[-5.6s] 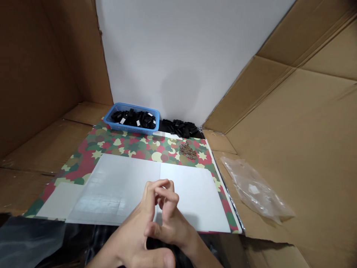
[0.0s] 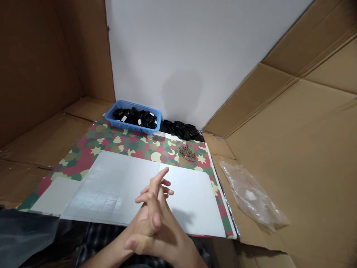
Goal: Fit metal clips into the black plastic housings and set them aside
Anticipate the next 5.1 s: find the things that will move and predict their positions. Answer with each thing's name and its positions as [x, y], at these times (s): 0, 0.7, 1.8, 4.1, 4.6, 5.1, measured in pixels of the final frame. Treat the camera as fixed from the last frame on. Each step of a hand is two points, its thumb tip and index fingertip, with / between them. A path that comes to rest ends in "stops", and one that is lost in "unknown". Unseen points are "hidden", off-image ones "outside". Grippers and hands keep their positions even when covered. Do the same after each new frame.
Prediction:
white booklet with clear plastic cover: [150, 182] [150, 182] [156, 208] [159, 179] [160, 171] [151, 192]
right hand: [119, 251]/[132, 203] [131, 214]/[148, 185] [149, 174]/[148, 174] [220, 211]/[219, 201] [219, 201]/[217, 193] [204, 198]/[208, 194]

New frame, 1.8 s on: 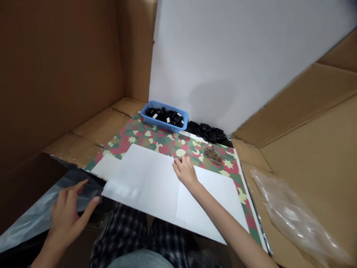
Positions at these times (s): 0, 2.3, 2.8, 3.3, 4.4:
white booklet with clear plastic cover: [177, 192] [185, 163] [184, 161] [175, 177] [173, 177]
left hand: [96, 195]/[88, 181] [120, 160]/[115, 152] unknown
right hand: [173, 163]/[171, 163] [245, 209]/[246, 200] [245, 199]/[243, 193] [226, 197]/[231, 194] [233, 197]/[230, 199]

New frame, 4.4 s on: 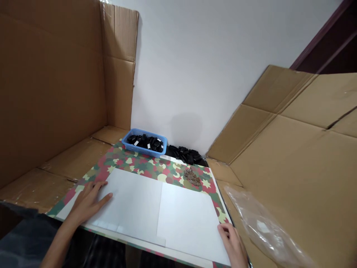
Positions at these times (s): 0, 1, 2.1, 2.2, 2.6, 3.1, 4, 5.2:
left hand: [110, 192]/[107, 184] [110, 190]/[108, 183] [109, 191]/[108, 183] [109, 191]/[107, 183] [111, 191]/[108, 182] [111, 190]/[106, 181] [112, 191]/[105, 182] [107, 194]/[105, 195]
right hand: [219, 225]/[219, 229] [219, 225]/[219, 229] [226, 227]/[226, 226] [226, 226]/[226, 226] [226, 226]/[224, 230] [225, 226]/[224, 230] [223, 227]/[220, 227] [157, 227]/[158, 227]

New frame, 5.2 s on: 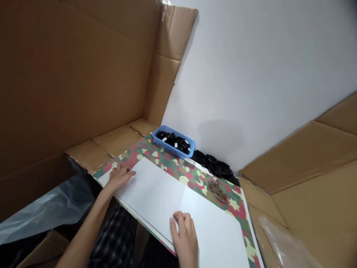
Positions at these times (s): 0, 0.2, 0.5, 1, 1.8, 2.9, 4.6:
white booklet with clear plastic cover: [178, 208] [178, 209] [177, 212] [179, 212] hidden [166, 252] [188, 185]
left hand: [135, 172]/[132, 172] [134, 173]/[134, 172] [133, 166]/[137, 177] [126, 173]/[126, 174] [94, 203]/[96, 202] [112, 206]/[113, 209] unknown
right hand: [173, 217]/[172, 217] [172, 222]/[173, 221] [172, 226]/[173, 224] [172, 225]/[173, 225] unknown

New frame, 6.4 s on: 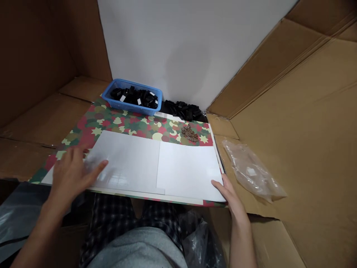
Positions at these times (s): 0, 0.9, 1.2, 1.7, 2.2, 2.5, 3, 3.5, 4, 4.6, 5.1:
white booklet with clear plastic cover: [158, 167] [173, 175] [173, 174] [172, 174] [170, 173] [170, 173] [153, 162] [156, 167] [155, 167] [162, 169] [167, 169]
left hand: [107, 160]/[96, 149] [85, 184]/[75, 168] [89, 176]/[87, 165] [59, 186]/[58, 189] [84, 190]/[80, 182] [158, 205]/[161, 183] [146, 164]/[153, 173] [153, 169]/[157, 171] stops
right hand: [212, 178]/[211, 173] [226, 186]/[226, 180] [227, 188]/[227, 184] unknown

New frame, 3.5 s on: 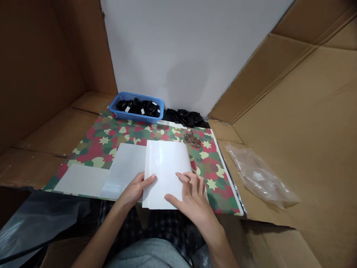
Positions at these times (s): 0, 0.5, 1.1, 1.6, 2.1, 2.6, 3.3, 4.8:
white booklet with clear plastic cover: [162, 173] [161, 173] [167, 174] [172, 174] [173, 174] [174, 174] [178, 176] [172, 190]
left hand: [159, 174]/[162, 176] [158, 174]/[161, 179] [156, 174]/[161, 177] [158, 176]/[163, 177] [157, 173]/[161, 177] [157, 172]/[159, 174] [147, 167]/[159, 172] [82, 214]/[88, 219]
right hand: [167, 189]/[176, 173] [183, 184]/[187, 174] [173, 191]/[175, 183] [178, 196]/[180, 187] [220, 188]/[228, 182] [192, 202]/[200, 188] [245, 194]/[255, 189] [160, 161]/[163, 161]

